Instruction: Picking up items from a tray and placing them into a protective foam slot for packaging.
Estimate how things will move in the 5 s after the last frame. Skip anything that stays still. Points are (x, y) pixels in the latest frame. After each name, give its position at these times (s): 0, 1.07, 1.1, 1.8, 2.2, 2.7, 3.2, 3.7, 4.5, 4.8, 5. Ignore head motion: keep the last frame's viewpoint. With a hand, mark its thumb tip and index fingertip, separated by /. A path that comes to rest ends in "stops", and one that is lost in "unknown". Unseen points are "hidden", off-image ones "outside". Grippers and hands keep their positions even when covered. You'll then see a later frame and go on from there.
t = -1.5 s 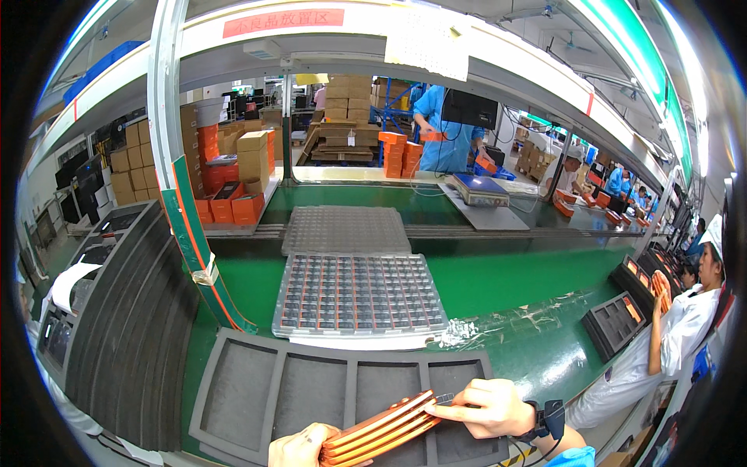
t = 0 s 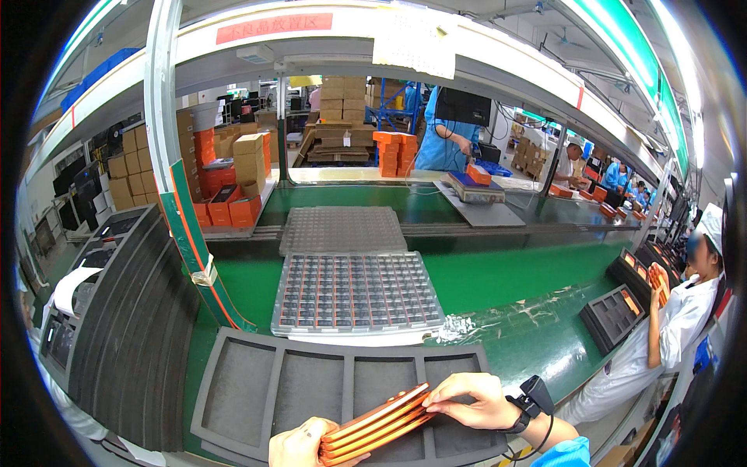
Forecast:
small orange-edged SIM card trays: (428, 404) (433, 397) (434, 397) (436, 396) (440, 392) (439, 392) (444, 383) (432, 418) stops
right hand: (430, 409)/(435, 403) (437, 416)/(433, 413) (437, 416)/(432, 413) (449, 409)/(426, 410) (456, 406)/(421, 413) (443, 400)/(441, 380) (447, 392)/(453, 381) (438, 424)/(434, 422) (435, 431)/(434, 427) stops

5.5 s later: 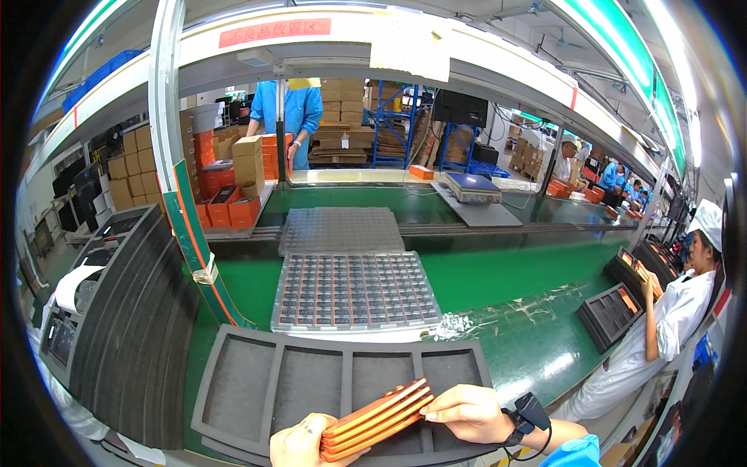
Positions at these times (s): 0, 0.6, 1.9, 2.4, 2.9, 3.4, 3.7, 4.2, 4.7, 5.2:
stack of orange smartphones: (377, 420) (376, 422) (360, 399) (355, 380) (343, 399) (331, 402) (339, 395) (362, 384) (350, 383) (407, 396)
black four-slot foam tray: (347, 393) (347, 393) (347, 393) (347, 393) (347, 393) (347, 393) (347, 393) (347, 393) (347, 393) (404, 394)
left hand: (366, 450)/(338, 428) (366, 450)/(339, 428) (345, 409)/(336, 397) (333, 402)/(330, 389) (291, 419)/(298, 406) (254, 409)/(259, 401) (258, 418)/(249, 404) unknown
right hand: (434, 417)/(426, 417) (428, 424)/(429, 415) (434, 423)/(421, 410) (369, 410)/(353, 409) (379, 416)/(371, 407) (404, 421)/(397, 406) (408, 415)/(402, 385) (460, 404)/(463, 362) (467, 387)/(485, 349) (512, 415)/(517, 383)

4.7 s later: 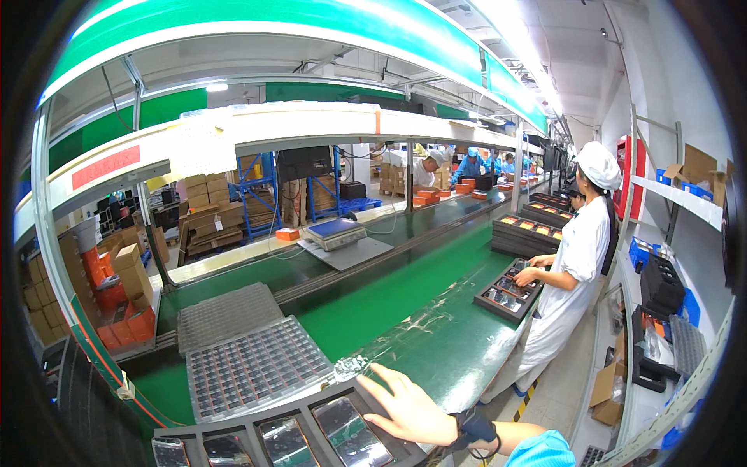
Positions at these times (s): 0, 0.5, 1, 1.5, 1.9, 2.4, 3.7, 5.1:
stack of orange smartphones: (259, 447) (311, 444) (429, 414) (455, 380) (430, 368) stops
black four-slot foam tray: (259, 448) (311, 443) (429, 414) (455, 380) (430, 368) stops
right hand: (364, 419)/(362, 383) (435, 424)/(428, 395) (522, 428)/(518, 405) (510, 420)/(522, 409) (490, 434)/(475, 437) outside outside (419, 436)/(413, 431)

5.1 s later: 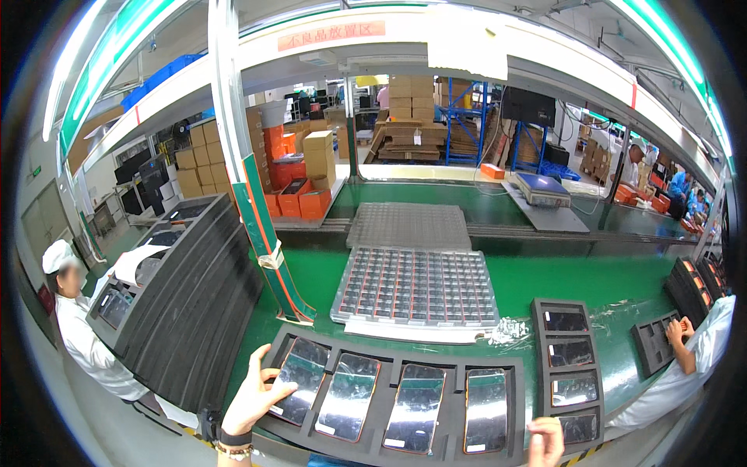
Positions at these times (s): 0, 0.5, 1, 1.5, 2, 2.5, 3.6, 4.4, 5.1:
stack of orange smartphones: (383, 403) (345, 394) (355, 402) (360, 398) (417, 399) (445, 391) (421, 386) (404, 411) (409, 411)
left hand: (294, 387)/(274, 353) (340, 399)/(334, 373) (350, 397)/(334, 368) (366, 400)/(364, 412) (419, 406)/(420, 414) (451, 397)/(456, 403) (393, 430)/(379, 411) (375, 423)/(398, 392) (370, 426)/(400, 392)
right hand: (534, 437)/(533, 430) (516, 430)/(514, 426) (520, 432)/(517, 428) (521, 430)/(519, 426) (507, 437)/(518, 412) (510, 431)/(519, 410) (530, 420)/(545, 393) (408, 379)/(411, 346) (423, 322)/(425, 317)

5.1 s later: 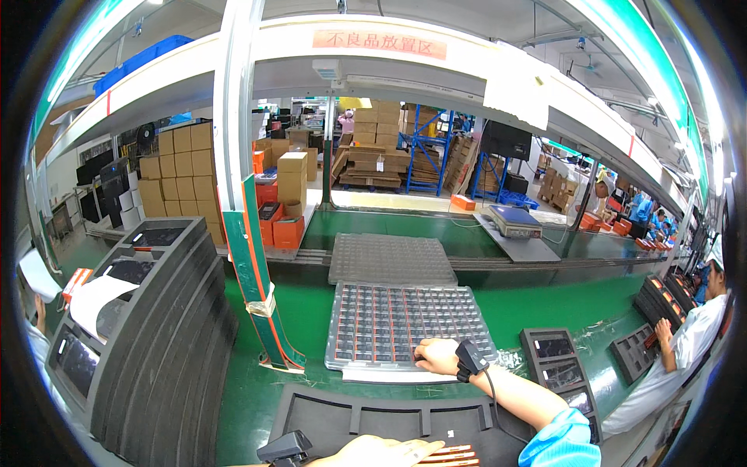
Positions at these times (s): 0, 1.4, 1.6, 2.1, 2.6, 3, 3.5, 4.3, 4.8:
small orange-edged SIM card trays: (414, 354) (415, 352) (415, 349) (415, 349) (417, 337) (416, 340) (416, 341) (413, 332) (410, 324)
right hand: (420, 363)/(421, 357) (420, 353)/(419, 349) (420, 353)/(417, 347) (419, 354)/(418, 348) (417, 338)/(421, 336) (418, 344)/(417, 340) (423, 343)/(421, 339) (420, 334)/(420, 331) (413, 328)/(415, 323)

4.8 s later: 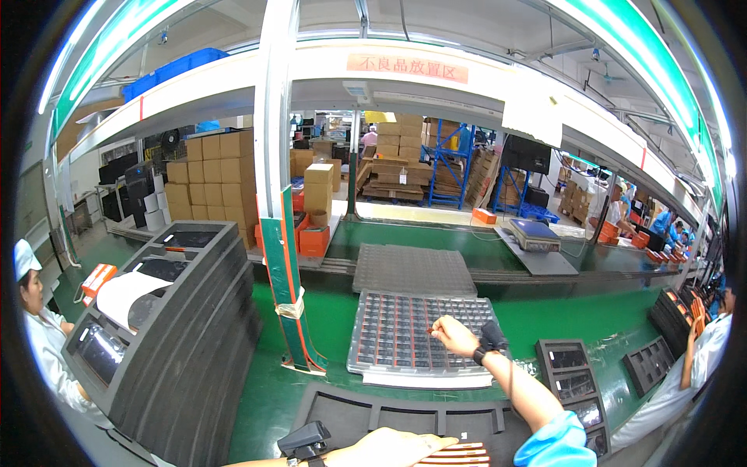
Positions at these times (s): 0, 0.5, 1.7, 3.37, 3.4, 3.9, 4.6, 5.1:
small orange-edged SIM card trays: (431, 332) (460, 449) (483, 446) (474, 444) (475, 445) (466, 448) (470, 444) (457, 449)
left hand: outside/(456, 441) (445, 462)/(452, 432) (429, 456)/(440, 447) (432, 457)/(445, 447) (432, 457)/(445, 447) (432, 455)/(443, 445) (432, 454)/(443, 443) (432, 451)/(446, 437)
right hand: (433, 335)/(436, 330) (460, 452)/(463, 446) (484, 446)/(492, 437) (464, 456)/(475, 453) (469, 455)/(480, 453) (469, 453)/(471, 445) outside/(471, 450) (463, 456)/(463, 445)

